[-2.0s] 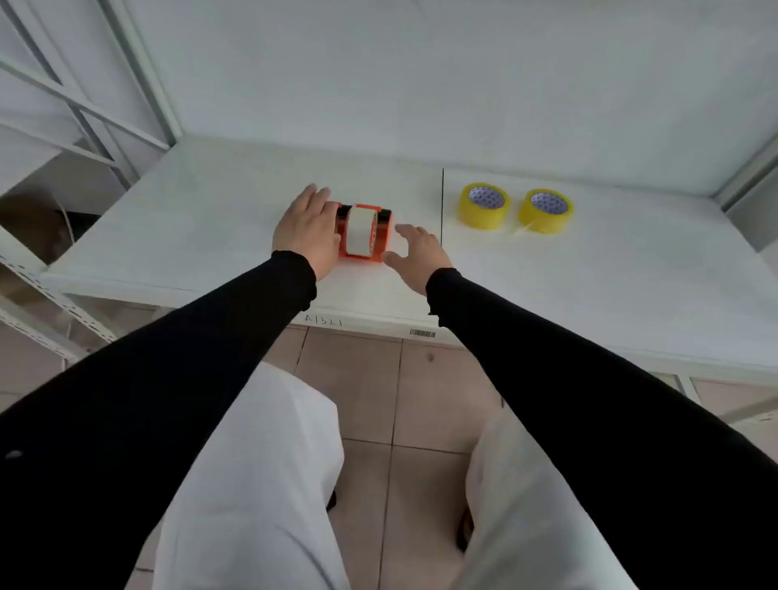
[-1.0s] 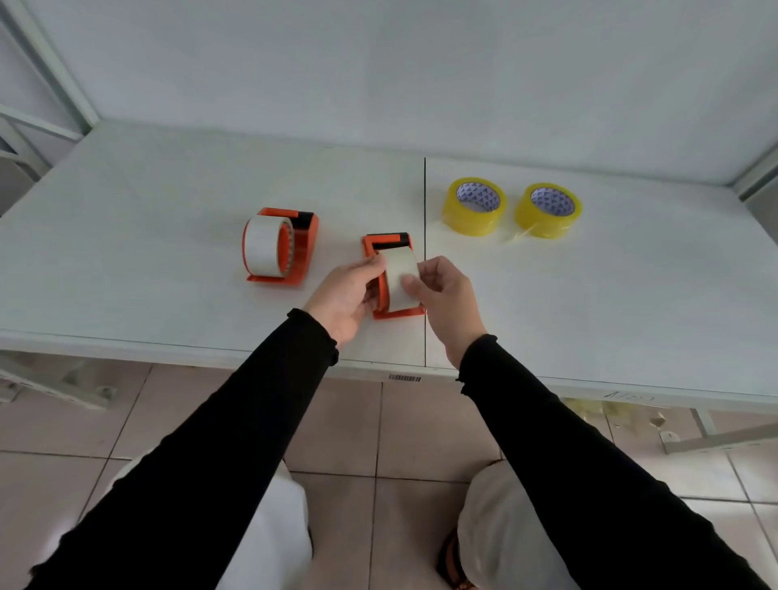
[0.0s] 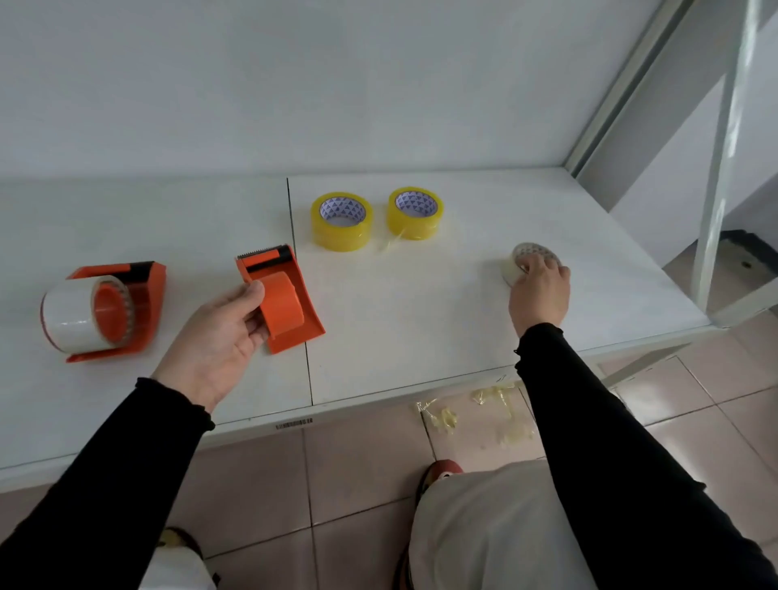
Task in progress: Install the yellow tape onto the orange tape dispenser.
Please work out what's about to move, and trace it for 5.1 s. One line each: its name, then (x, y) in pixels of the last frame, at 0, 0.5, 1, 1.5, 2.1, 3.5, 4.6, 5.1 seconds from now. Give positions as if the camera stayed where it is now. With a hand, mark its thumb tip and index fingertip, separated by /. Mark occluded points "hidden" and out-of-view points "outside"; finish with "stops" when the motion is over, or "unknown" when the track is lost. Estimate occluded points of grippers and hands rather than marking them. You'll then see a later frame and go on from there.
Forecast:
orange tape dispenser: (281, 299) (268, 291) (263, 299) (247, 274) (259, 282) (288, 264) (305, 287) (320, 293)
yellow tape roll: (416, 213) (414, 212) (401, 245) (312, 295) (332, 285) (307, 311) (304, 333) (314, 340)
left hand: (264, 286)/(278, 280) (245, 284)/(263, 276) (251, 290)/(271, 283) (261, 288)/(269, 278) (268, 288)/(273, 286) (321, 321)/(311, 276) (315, 316)/(331, 315) (328, 322)/(340, 325)
right hand: (534, 281)/(525, 263) (431, 239)/(418, 208) (414, 233)/(407, 237) (321, 257)/(308, 274) (364, 212)/(320, 261) (308, 263)/(299, 274) (335, 273)/(332, 280) (352, 238)/(350, 253)

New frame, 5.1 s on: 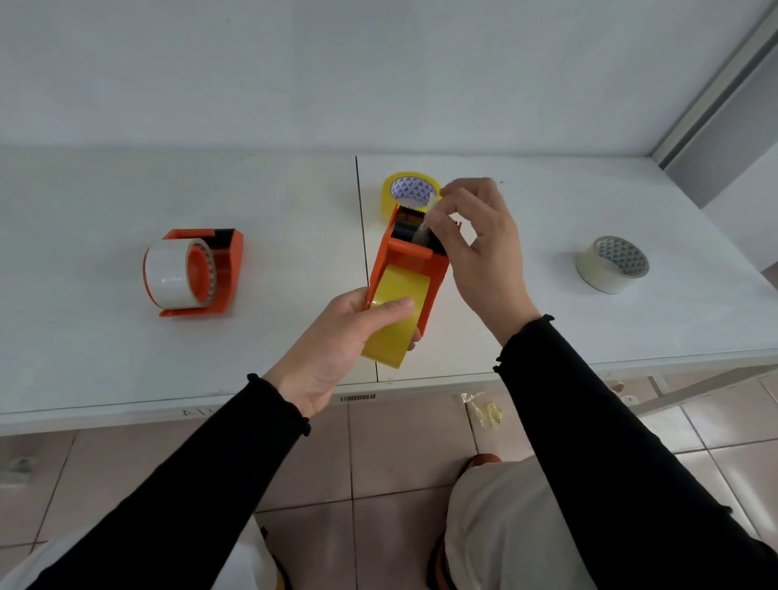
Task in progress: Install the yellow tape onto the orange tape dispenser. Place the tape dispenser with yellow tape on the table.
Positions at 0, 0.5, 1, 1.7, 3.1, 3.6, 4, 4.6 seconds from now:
orange tape dispenser: (407, 268) (411, 284) (429, 286) (378, 254) (338, 209) (345, 222) (341, 222) (374, 229)
yellow tape roll: (395, 315) (396, 319) (411, 300) (347, 261) (362, 226) (369, 231) (366, 233) (401, 232)
left hand: (411, 299)/(418, 303) (425, 307)/(424, 282) (411, 300)/(432, 305) (360, 257)/(395, 251) (321, 276)/(320, 253) (321, 302)/(316, 272) (329, 304)/(317, 273) (339, 310)/(326, 279)
right hand: (438, 215)/(433, 231) (447, 208)/(448, 225) (465, 150)/(467, 163) (460, 177)/(458, 170) (392, 212)/(348, 179) (388, 231)/(347, 200) (328, 221)/(342, 178) (363, 241)/(347, 228)

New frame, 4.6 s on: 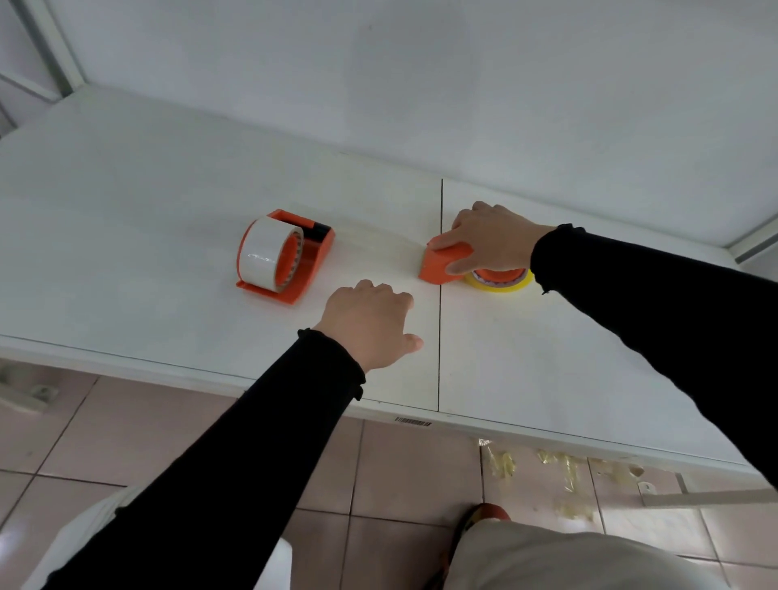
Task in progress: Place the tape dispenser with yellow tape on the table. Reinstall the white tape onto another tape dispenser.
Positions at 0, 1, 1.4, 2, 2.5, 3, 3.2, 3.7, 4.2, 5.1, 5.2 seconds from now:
orange tape dispenser: (469, 259) (529, 279) (572, 292) (597, 303) (613, 309) (628, 303) stops
orange tape dispenser: (288, 257) (288, 257) (288, 257) (288, 257) (288, 257) (288, 257) (288, 257) (292, 256) (377, 253) (433, 230) (417, 230)
white tape roll: (270, 254) (270, 254) (270, 254) (270, 254) (270, 254) (270, 254) (270, 254) (310, 242) (430, 263) (527, 272) (538, 268)
yellow tape roll: (500, 270) (557, 289) (599, 302) (624, 315) (638, 321) (645, 320) stops
left hand: (420, 331)/(408, 296) (430, 340)/(420, 304) (444, 350)/(434, 313) (449, 354)/(440, 316) (446, 350)/(438, 312) (471, 343)/(463, 310) (449, 301)/(443, 265) (302, 271)/(287, 238) (380, 246)/(345, 202) (435, 250)/(445, 247) (433, 248)/(438, 242)
right hand: (447, 267)/(431, 250) (500, 287)/(483, 273) (540, 298)/(521, 277) (568, 312)/(544, 288) (583, 317)/(558, 293) (531, 288)/(531, 264) (467, 264)/(463, 251) (300, 260)/(314, 228) (393, 284)/(418, 269) (470, 263)/(494, 304) (481, 258)/(506, 300)

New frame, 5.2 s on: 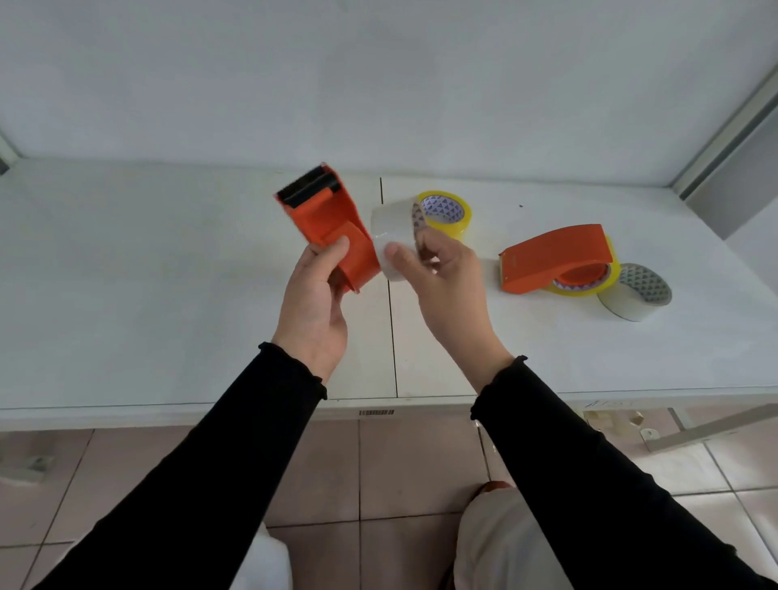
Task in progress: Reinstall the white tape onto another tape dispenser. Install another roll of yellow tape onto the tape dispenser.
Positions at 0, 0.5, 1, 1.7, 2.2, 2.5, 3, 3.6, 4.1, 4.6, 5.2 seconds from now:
orange tape dispenser: (328, 229) (445, 254) (451, 261) (354, 258) (344, 245) (346, 243) (397, 247) (394, 251) (405, 245) (415, 249) (422, 260)
white tape roll: (399, 238) (584, 291) (673, 341) (656, 341) stops
yellow tape roll: (442, 215) (442, 215) (442, 215) (435, 222) (432, 215) (433, 263) (424, 264) (418, 271) (409, 277) (418, 294) (413, 296)
left hand: (348, 243)/(350, 236) (445, 257)/(451, 256) (446, 255)/(454, 257) (346, 240)/(359, 242) (340, 229)/(353, 227) (346, 234)/(360, 237) (382, 248)/(410, 248) (370, 246)/(407, 240) (424, 268)/(432, 248) (434, 311)/(435, 270) (442, 287)/(441, 268)
right hand: (391, 242)/(425, 277) (564, 291)/(583, 316) (633, 341)/(639, 336) (438, 232)/(432, 217) (469, 193)/(445, 198) (484, 206)/(461, 236) (439, 228)/(424, 245) (433, 231)/(431, 246) (453, 224)/(422, 243) (433, 248)/(432, 252) (447, 241)/(437, 255)

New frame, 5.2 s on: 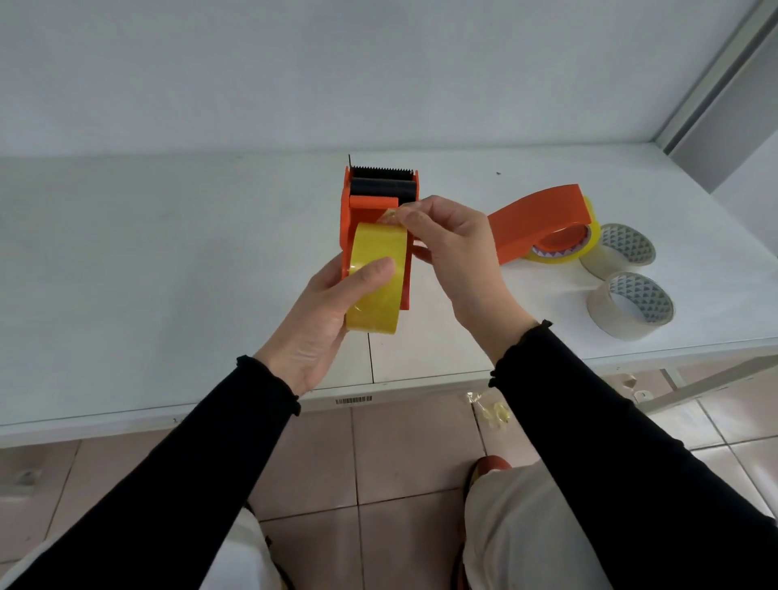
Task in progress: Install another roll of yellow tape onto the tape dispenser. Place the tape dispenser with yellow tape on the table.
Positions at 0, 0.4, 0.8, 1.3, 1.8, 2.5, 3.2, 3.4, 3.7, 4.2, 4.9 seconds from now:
orange tape dispenser: (379, 236) (394, 251) (410, 275) (432, 292) (448, 314) (402, 288) (290, 190) (295, 191) (328, 202) (372, 211) (318, 269)
yellow tape roll: (377, 276) (394, 286) (409, 298) (421, 305) (426, 322) (368, 296) (268, 202) (285, 205) (330, 219) (365, 240) (349, 275)
left hand: (400, 264)/(401, 243) (410, 269)/(430, 271) (421, 286)/(425, 290) (426, 288)/(460, 317) (434, 326)/(452, 358) (329, 294)/(390, 297) (236, 191)/(291, 182) (275, 199)/(316, 193) (318, 213)/(345, 212) (356, 253)/(363, 249) (216, 288)/(231, 268)
right hand: (408, 213)/(398, 230) (427, 196)/(427, 218) (450, 191)/(448, 209) (460, 187)/(457, 197) (521, 174)/(516, 174) (550, 160)/(545, 159) (346, 249)/(323, 248) (369, 227)/(312, 245) (352, 245)/(329, 242) (391, 249)/(375, 239) (366, 264)/(319, 239)

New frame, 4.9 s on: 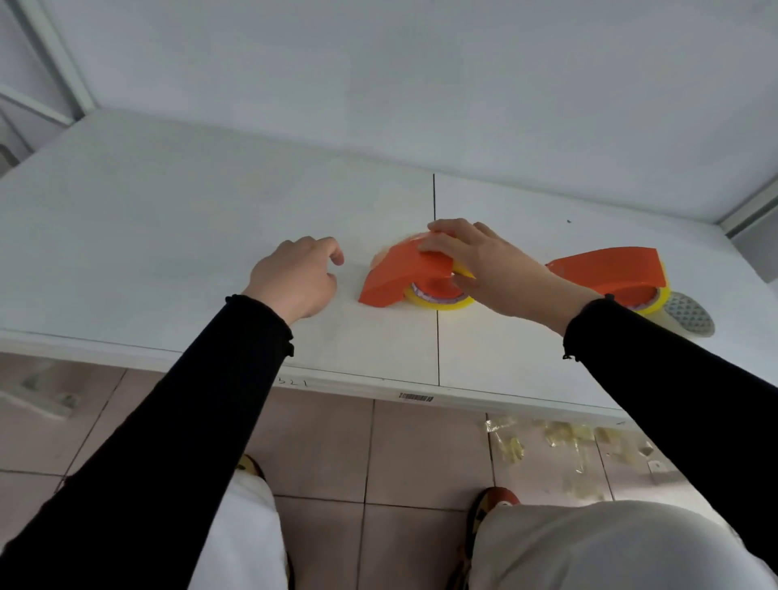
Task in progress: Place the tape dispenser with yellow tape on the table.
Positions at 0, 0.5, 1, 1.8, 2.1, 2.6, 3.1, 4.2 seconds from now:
orange tape dispenser: (413, 271) (408, 274) (407, 279) (461, 294) (466, 295) (516, 313) (527, 318) (579, 340)
yellow tape roll: (440, 283) (440, 291) (445, 292) (496, 307) (499, 309) (551, 328) (561, 334) (616, 359)
left hand: (324, 267)/(336, 253) (328, 266)/(321, 242) (321, 254)/(319, 253) (354, 265)/(354, 258) (360, 264)/(361, 257) (365, 267)/(367, 260) (403, 280)/(407, 275) (421, 288)/(426, 283)
right hand: (457, 277)/(422, 246) (401, 288)/(387, 232) (385, 290)/(371, 274) (434, 300)/(426, 289) (438, 300)/(423, 288) (482, 322)/(461, 297) (494, 326)/(476, 303) (544, 352)/(525, 327)

